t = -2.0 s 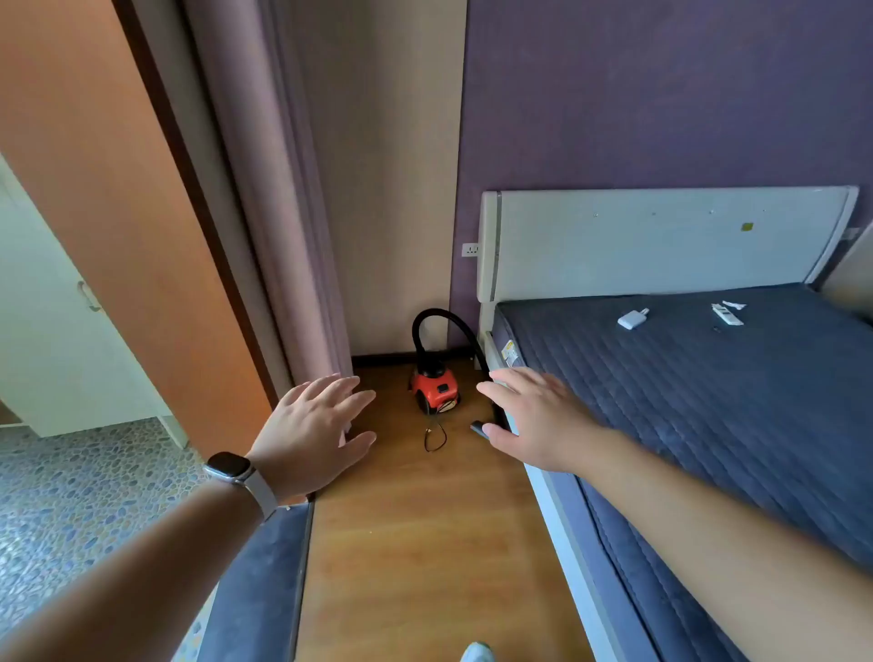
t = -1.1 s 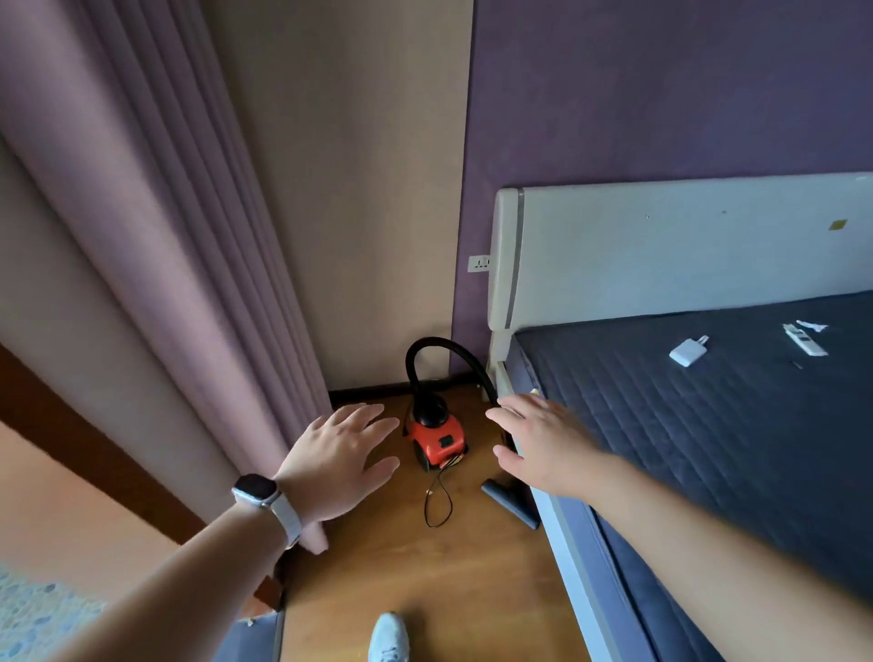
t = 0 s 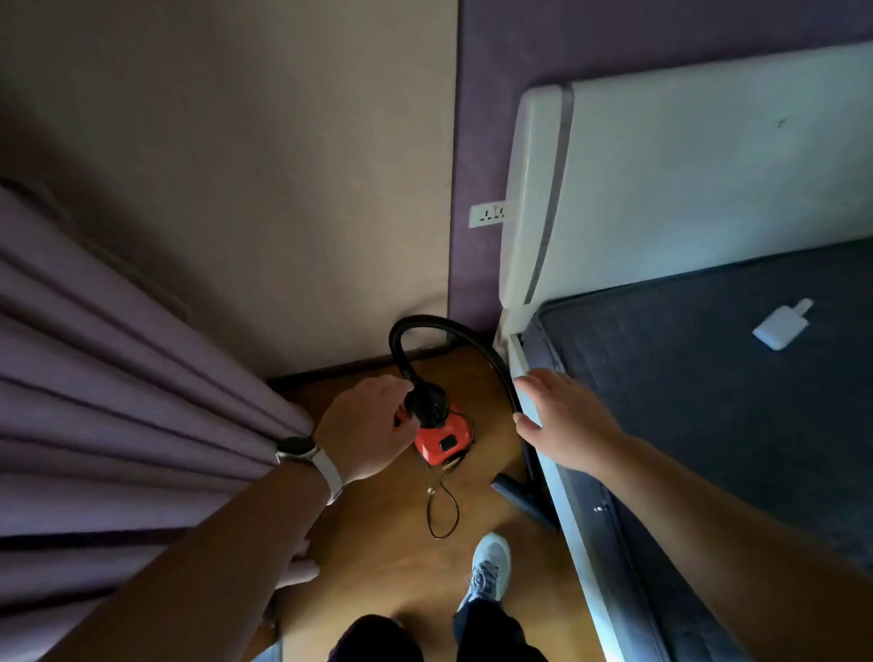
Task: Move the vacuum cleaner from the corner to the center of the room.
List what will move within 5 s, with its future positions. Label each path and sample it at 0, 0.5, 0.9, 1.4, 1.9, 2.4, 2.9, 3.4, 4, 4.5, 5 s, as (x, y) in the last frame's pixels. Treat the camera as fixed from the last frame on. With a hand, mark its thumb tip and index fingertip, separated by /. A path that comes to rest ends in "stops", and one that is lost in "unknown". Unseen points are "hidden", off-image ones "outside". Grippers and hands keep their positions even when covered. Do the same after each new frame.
red and black vacuum cleaner: (438, 427) (438, 427) (438, 427) (439, 426) (438, 424) (438, 428) (426, 416) (414, 378) (446, 333) (437, 390) (556, 593)
black ribbed hose with floor nozzle: (484, 348) (484, 348) (484, 348) (472, 329) (463, 337) (465, 340) (468, 310) (506, 207) (609, 10) (846, 20) hidden
black power plug with cord: hidden hidden (406, 411) (406, 411) (407, 404) (406, 410) (393, 386) (374, 312) hidden hidden hidden
left hand: (419, 414)/(412, 377) (435, 396)/(428, 380) (433, 404)/(422, 400) (439, 398)/(435, 399) (440, 401)/(435, 397) (438, 407)/(436, 403) (430, 392)/(429, 388) (422, 340)/(423, 328) (459, 280)/(467, 262) (480, 342)/(492, 299) (648, 624)/(691, 619)
right hand: (517, 415)/(518, 381) (501, 397)/(508, 372) (483, 402)/(493, 384) (484, 379)/(499, 359) (480, 385)/(486, 374) (479, 393)/(483, 393) (475, 392)/(479, 386) (486, 342)/(500, 334) (530, 290)/(544, 291) (610, 396)/(652, 406) outside

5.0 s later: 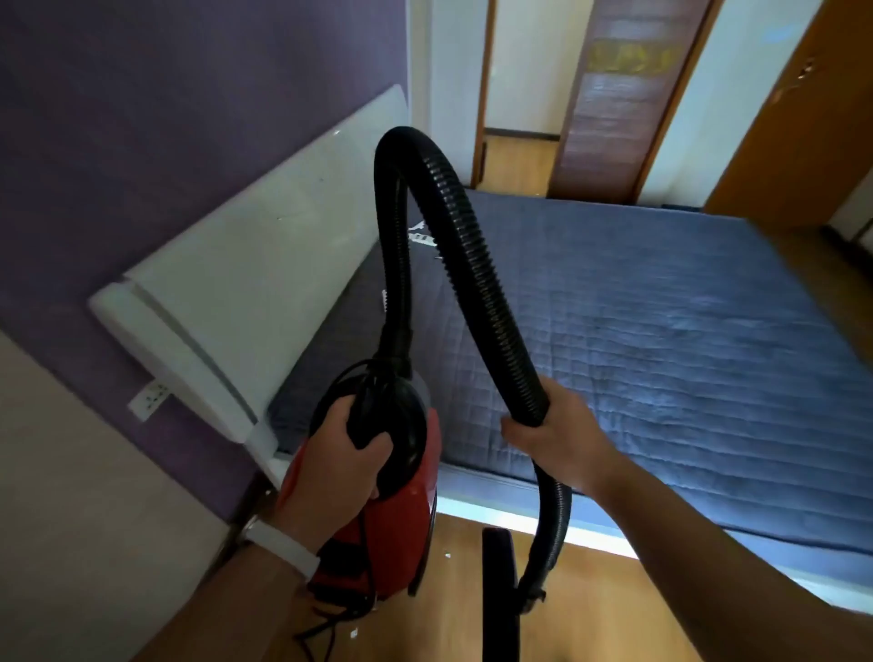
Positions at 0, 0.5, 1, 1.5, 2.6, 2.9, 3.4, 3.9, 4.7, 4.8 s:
red and black vacuum cleaner: (378, 485) (775, 519) outside outside outside outside outside outside outside outside
black ribbed hose with floor nozzle: (464, 252) outside outside outside outside outside outside outside outside outside
left hand: (384, 433)/(384, 411) (765, 462)/(785, 440) outside outside outside outside outside outside outside outside
right hand: (506, 425)/(521, 417) outside outside outside outside outside outside outside outside outside

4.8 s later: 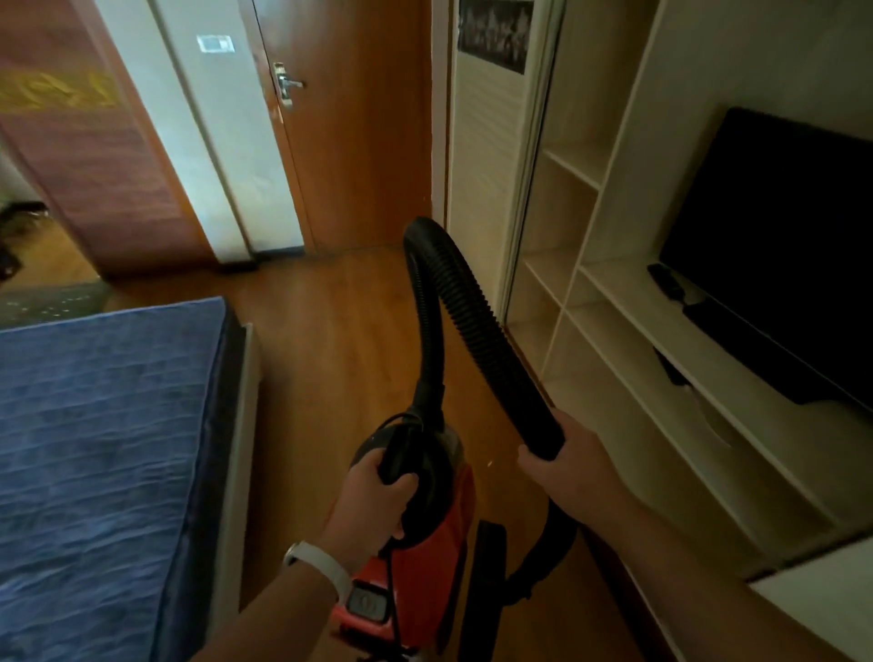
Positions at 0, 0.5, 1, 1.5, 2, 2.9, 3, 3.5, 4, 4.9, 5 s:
red and black vacuum cleaner: (409, 532) (340, 366) (336, 274) (329, 233) (307, 189) (289, 149) (282, 150) (216, 154) (170, 148) (95, 138) (80, 143)
black ribbed hose with floor nozzle: (473, 318) (381, 208) (358, 152) (337, 133) (318, 100) (276, 81) (268, 85) (196, 86) (147, 85) (40, 91) (25, 96)
left hand: (410, 476)/(412, 469) (343, 332)/(343, 320) (329, 251)/(329, 244) (319, 215)/(320, 207) (303, 174)/(301, 169) (277, 138)/(276, 135) (270, 138)/(268, 135) (206, 144)/(202, 142) (160, 139)/(156, 138) (76, 132)/(72, 130) (60, 138)/(58, 136)
right hand: (521, 453)/(530, 451) (427, 302)/(434, 295) (399, 215)/(400, 203) (378, 189)/(379, 179) (344, 151)/(347, 145) (310, 123)/(309, 116) (302, 124)/(302, 117) (233, 120)/(232, 112) (187, 117)/(187, 109) (94, 115)/(95, 113) (80, 118)/(81, 115)

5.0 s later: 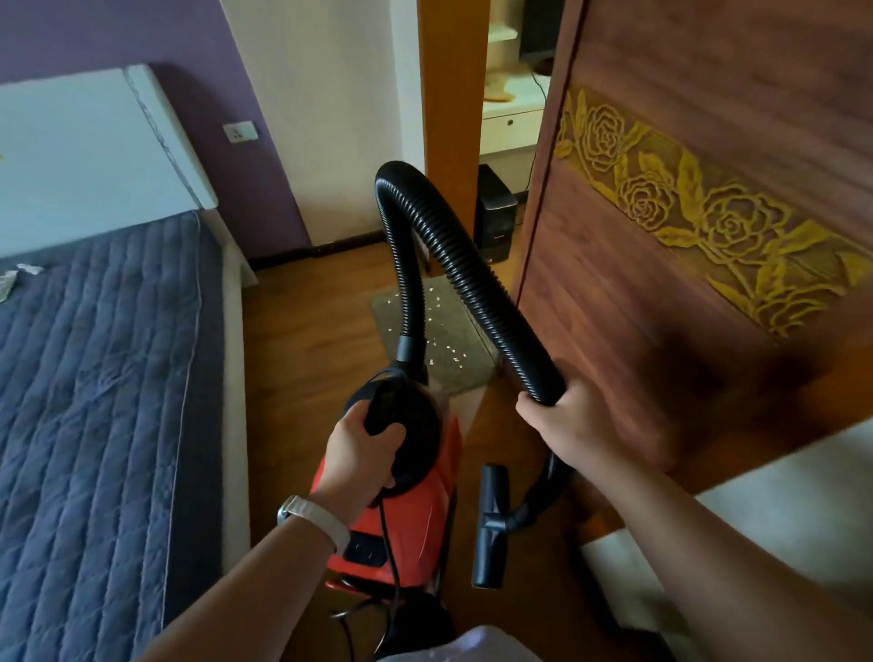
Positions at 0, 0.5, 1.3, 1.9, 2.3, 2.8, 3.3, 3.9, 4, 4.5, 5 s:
red and black vacuum cleaner: (398, 485) (315, 334) (278, 220) (249, 192) (227, 166) (252, 153) (280, 175) (309, 238) (310, 241) (324, 249) (334, 247)
black ribbed hose with floor nozzle: (468, 269) (363, 144) (282, 70) (252, 60) (260, 52) (282, 58) (304, 93) (321, 159) (322, 164) (342, 182) (357, 173)
left hand: (394, 426)/(392, 419) (318, 290)/(317, 280) (272, 187)/(264, 178) (245, 160)/(243, 158) (234, 140)/(233, 137) (257, 131)/(257, 127) (283, 160)/(284, 156) (310, 227)/(311, 222) (312, 231)/(314, 226) (325, 238)/(327, 234) (337, 235)/(340, 230)
right hand: (518, 400)/(532, 396) (412, 264)/(420, 256) (329, 153)/(332, 148) (294, 126)/(296, 118) (288, 120)/(290, 113) (298, 119)/(300, 112) (319, 142)/(320, 133) (335, 187)/(335, 181) (336, 191)/(337, 186) (355, 209)/(357, 204) (369, 197)/(369, 192)

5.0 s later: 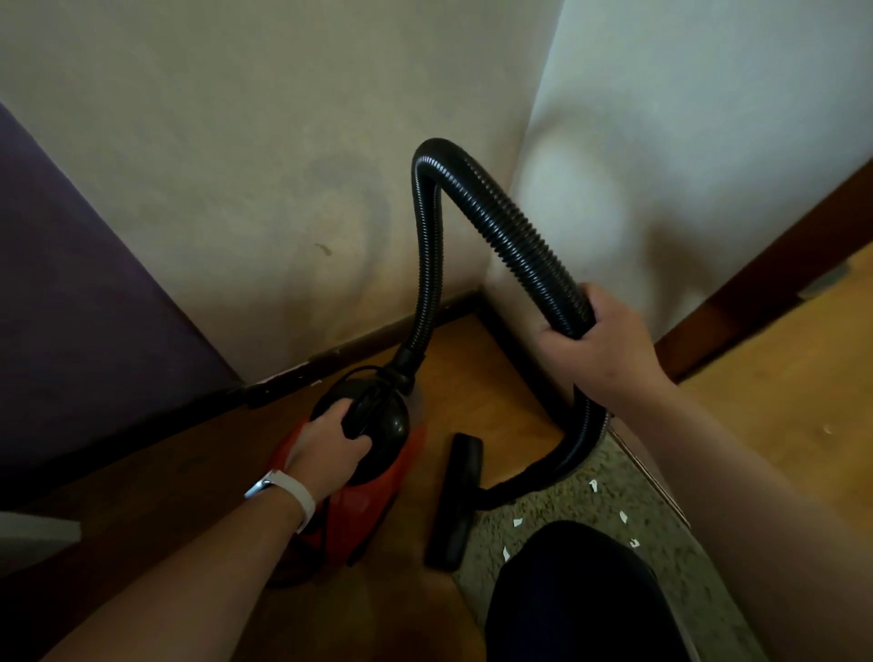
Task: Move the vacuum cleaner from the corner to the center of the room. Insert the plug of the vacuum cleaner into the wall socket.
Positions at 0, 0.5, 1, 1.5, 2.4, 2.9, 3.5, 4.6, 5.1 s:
red and black vacuum cleaner: (353, 471) (386, 452) (396, 452) (377, 452) stops
black ribbed hose with floor nozzle: (507, 228) (531, 275) (538, 277) (501, 277) stops
black power plug with cord: hidden hidden hidden (365, 369) (307, 331) (37, 300) outside outside outside
left hand: (363, 433)/(367, 407) (402, 421)/(399, 389) (399, 415)/(389, 411) (352, 407)/(362, 413) outside outside outside outside outside
right hand: (538, 329)/(550, 313) (569, 360)/(580, 342) (569, 345)/(581, 323) (473, 360)/(477, 335) (290, 325)/(265, 314) outside outside outside outside

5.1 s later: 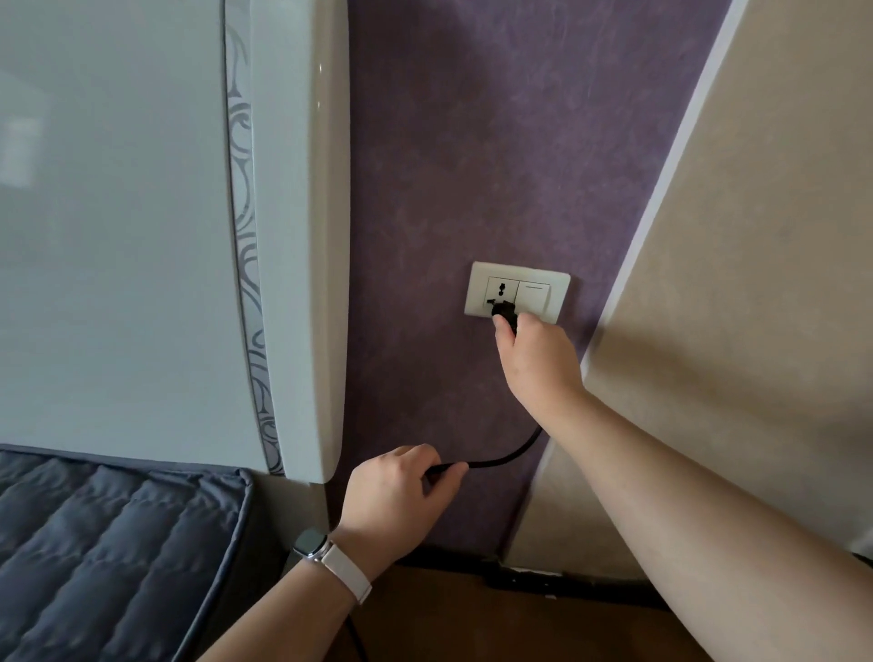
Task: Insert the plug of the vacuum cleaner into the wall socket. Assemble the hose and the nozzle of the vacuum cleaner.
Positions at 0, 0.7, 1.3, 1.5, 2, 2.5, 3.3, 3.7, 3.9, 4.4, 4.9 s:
left hand: (460, 463)/(429, 487) (457, 457)/(430, 481) (516, 579)/(503, 511) (571, 625)/(558, 559) outside outside outside outside outside outside outside
right hand: (500, 314)/(520, 344) (493, 307)/(509, 334) (576, 511)/(582, 473) (666, 618)/(665, 570) outside outside outside outside outside outside outside

